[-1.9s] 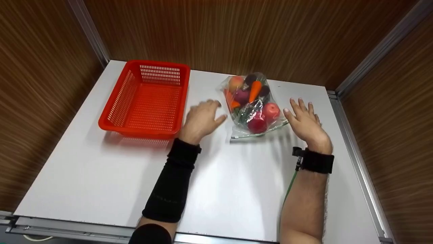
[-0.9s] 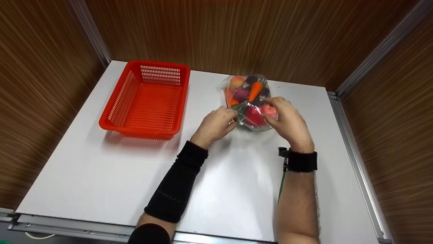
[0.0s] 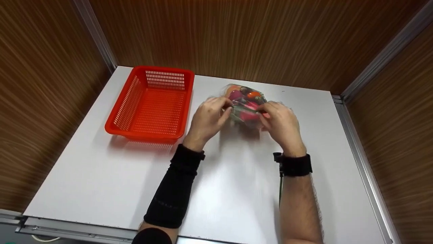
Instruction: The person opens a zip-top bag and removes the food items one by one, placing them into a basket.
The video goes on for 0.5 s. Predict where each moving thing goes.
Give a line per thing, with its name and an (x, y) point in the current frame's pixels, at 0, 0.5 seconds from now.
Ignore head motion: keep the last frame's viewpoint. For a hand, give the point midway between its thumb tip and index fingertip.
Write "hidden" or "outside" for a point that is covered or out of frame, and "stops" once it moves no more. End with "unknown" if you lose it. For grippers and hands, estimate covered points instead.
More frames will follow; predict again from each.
large orange carrot: (253, 94) (241, 92)
left hand: (235, 105) (219, 97)
right hand: (261, 111) (289, 109)

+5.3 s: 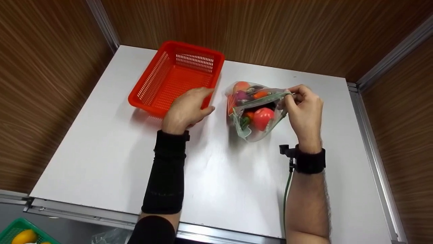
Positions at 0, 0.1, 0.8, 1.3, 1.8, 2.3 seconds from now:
red-yellow apple: (264, 119) (263, 119) (258, 120) (255, 122) (252, 123) (243, 113)
large orange carrot: (260, 94) (261, 94) (257, 96) (253, 99) (255, 99) hidden
left hand: (218, 98) (226, 96) (258, 121) (265, 121) (258, 120) (250, 112)
right hand: (290, 93) (289, 93) (283, 95) (275, 97) (273, 97) (278, 96)

